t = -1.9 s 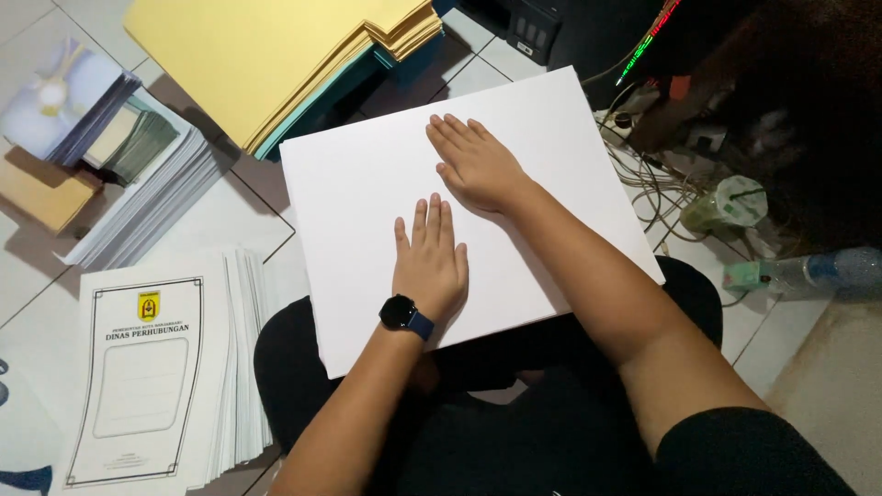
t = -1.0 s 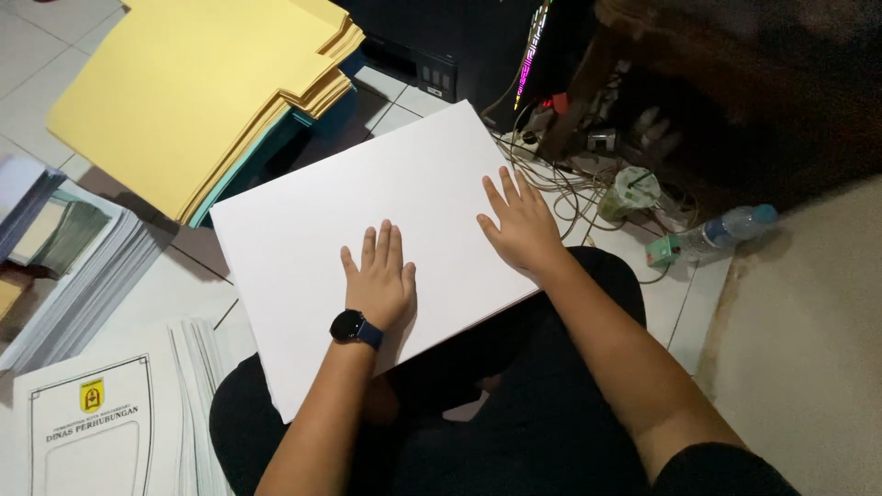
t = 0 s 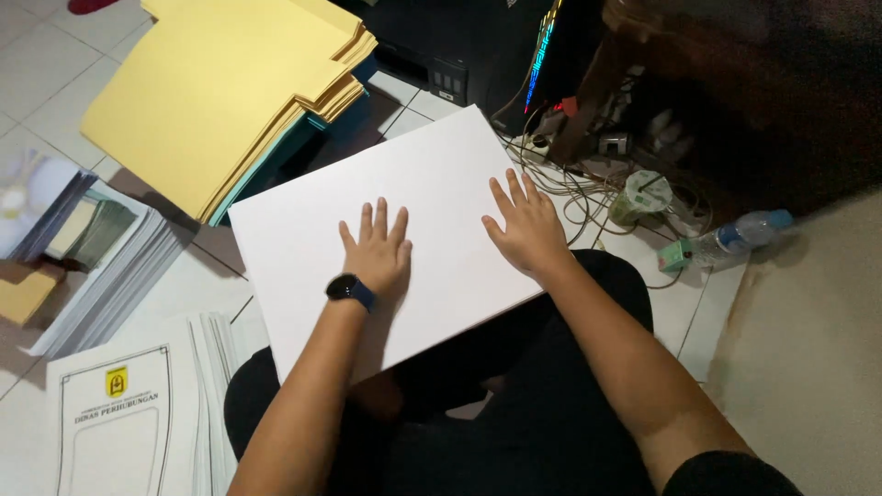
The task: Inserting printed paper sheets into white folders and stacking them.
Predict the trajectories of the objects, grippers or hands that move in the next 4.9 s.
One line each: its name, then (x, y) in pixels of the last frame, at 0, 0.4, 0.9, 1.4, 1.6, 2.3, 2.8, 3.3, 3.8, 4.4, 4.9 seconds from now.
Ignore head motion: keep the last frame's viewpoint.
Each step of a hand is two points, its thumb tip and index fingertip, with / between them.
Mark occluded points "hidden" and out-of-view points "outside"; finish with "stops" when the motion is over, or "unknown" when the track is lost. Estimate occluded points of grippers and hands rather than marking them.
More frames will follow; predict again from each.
left hand: (407, 238)/(403, 211) (443, 324)/(417, 287) (438, 327)/(410, 286) (436, 321)/(421, 277) (423, 263)/(405, 233) (386, 204)/(367, 182) (400, 288)/(388, 255) (400, 285)/(384, 252) (400, 287)/(384, 253) (401, 213)/(388, 186) (412, 234)/(392, 204)
right hand: (484, 217)/(493, 186) (480, 225)/(490, 191) (366, 201)/(358, 171) (448, 181)/(459, 145) (461, 183)/(472, 153) (460, 181)/(471, 150) (411, 228)/(403, 195) (365, 190)/(362, 162) (462, 208)/(470, 176) (479, 214)/(490, 180) (477, 213)/(489, 179)

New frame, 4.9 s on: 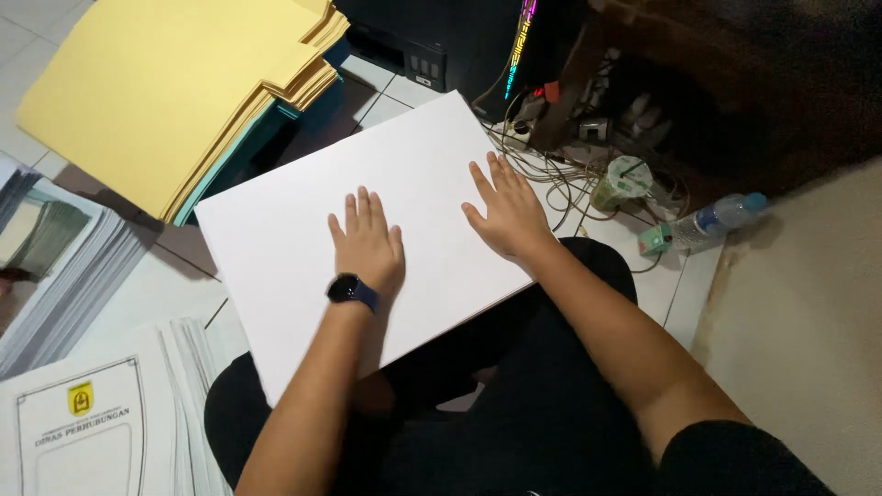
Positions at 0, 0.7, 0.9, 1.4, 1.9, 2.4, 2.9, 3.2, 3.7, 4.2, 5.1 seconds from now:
white folder with printed cover: (83, 434) (83, 434) (83, 434) (83, 434) (99, 456) (17, 478) (230, 225) (443, 170) (458, 183) (458, 192) (456, 197)
left hand: (397, 227)/(374, 197) (173, 463)/(167, 447) outside outside outside outside (200, 420)/(221, 425) (356, 268)/(363, 268) (410, 279)/(392, 240) (427, 300)/(393, 238) (424, 304)/(389, 239)
right hand: (464, 204)/(474, 168) (254, 452)/(221, 408) outside outside outside outside (356, 272)/(358, 237) (535, 228)/(536, 181) (541, 225)/(544, 183) (548, 232)/(542, 188) (552, 225)/(544, 195)

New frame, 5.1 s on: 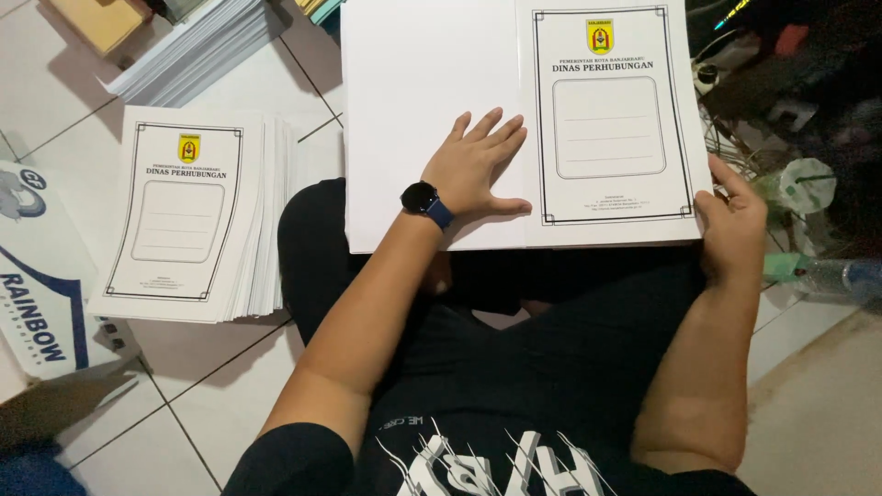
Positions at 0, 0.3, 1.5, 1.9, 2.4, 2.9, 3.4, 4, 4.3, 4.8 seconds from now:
white folder with printed cover: (608, 118) (605, 117) (541, 134) (522, 128) stops
left hand: (527, 212)/(524, 129) (525, 212)/(521, 129) (348, 154)/(392, 46) (516, 120)/(516, 88) (492, 120)/(499, 83) (493, 112)/(490, 74) (533, 132)/(523, 93) (543, 64)/(527, 26) (528, 218)/(519, 172) (525, 223)/(515, 179)
right hand: (698, 194)/(709, 159) (706, 187)/(709, 159) (520, 204)/(519, 160) (513, 202)/(513, 158) (507, 57)/(512, 19) (511, 103)/(515, 65) (573, 154)/(591, 114) (575, 154)/(593, 116) (571, 157)/(592, 117) (492, 59)/(504, 20)

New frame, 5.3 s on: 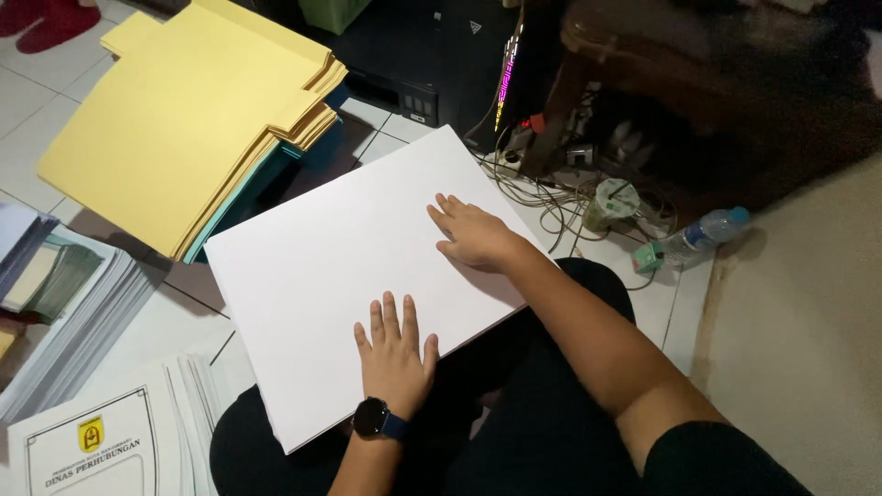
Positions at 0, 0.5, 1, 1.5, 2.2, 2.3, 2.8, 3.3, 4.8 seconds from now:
left hand: (433, 337)/(408, 298) (390, 233)/(363, 213) (373, 211)/(346, 193) (387, 265)/(374, 236) (357, 274)/(347, 240) (359, 275)/(347, 240) (360, 273)/(349, 242) (406, 283)/(391, 252) (411, 305)/(390, 273)
right hand: (441, 243)/(430, 206) (450, 247)/(439, 219) (450, 245)/(440, 216) (427, 279)/(423, 241) (372, 250)/(358, 222) (357, 229)/(349, 202) (361, 216)/(355, 190) (447, 230)/(454, 196) (410, 252)/(414, 211)

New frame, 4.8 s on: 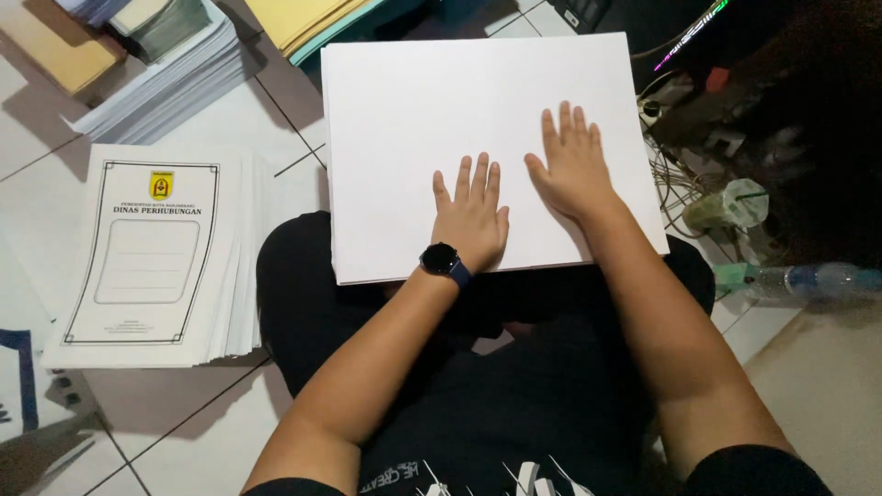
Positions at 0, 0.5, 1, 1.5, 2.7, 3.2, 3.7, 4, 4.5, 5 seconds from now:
left hand: (505, 207)/(497, 166) (503, 207)/(489, 161) (502, 208)/(500, 168) (517, 95)/(501, 64) (502, 183)/(488, 140) (503, 208)/(481, 165) (503, 209)/(478, 165) (500, 208)/(477, 164) (502, 207)/(501, 171) (497, 82)/(491, 53)
right hand: (524, 156)/(546, 115) (471, 71)/(475, 37) (580, 135)/(603, 104) (579, 134)/(601, 101) (612, 132)/(637, 108) (520, 172)/(519, 131) (477, 97)/(470, 62) (504, 75)/(514, 46) (581, 113)/(601, 83) (583, 108)/(603, 80)

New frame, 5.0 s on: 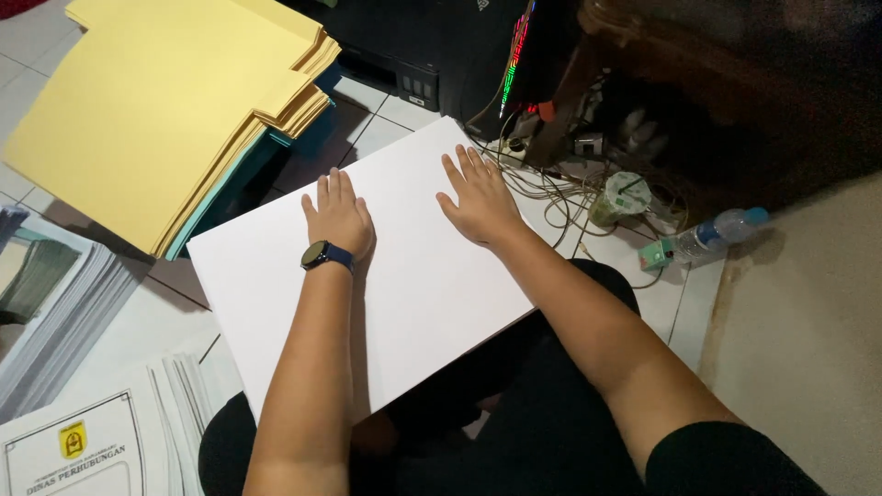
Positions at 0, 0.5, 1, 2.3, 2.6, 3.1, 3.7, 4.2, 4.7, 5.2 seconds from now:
white folder with printed cover: (76, 457) (76, 457) (76, 457) (76, 457) (76, 457) (76, 457) (76, 457) (76, 457) outside (14, 393)
left hand: (359, 199)/(345, 175) (394, 271)/(377, 241) (423, 343)/(378, 311) (393, 262)/(373, 232) (367, 199)/(340, 177) (399, 270)/(365, 241) (213, 470)/(215, 447) outside outside outside
right hand: (438, 194)/(446, 161) (435, 196)/(445, 161) (405, 237)/(406, 198) (427, 229)/(426, 193) (426, 226)/(425, 188) (425, 227)/(424, 189) (305, 435)/(307, 371) outside outside (232, 407)/(231, 376)

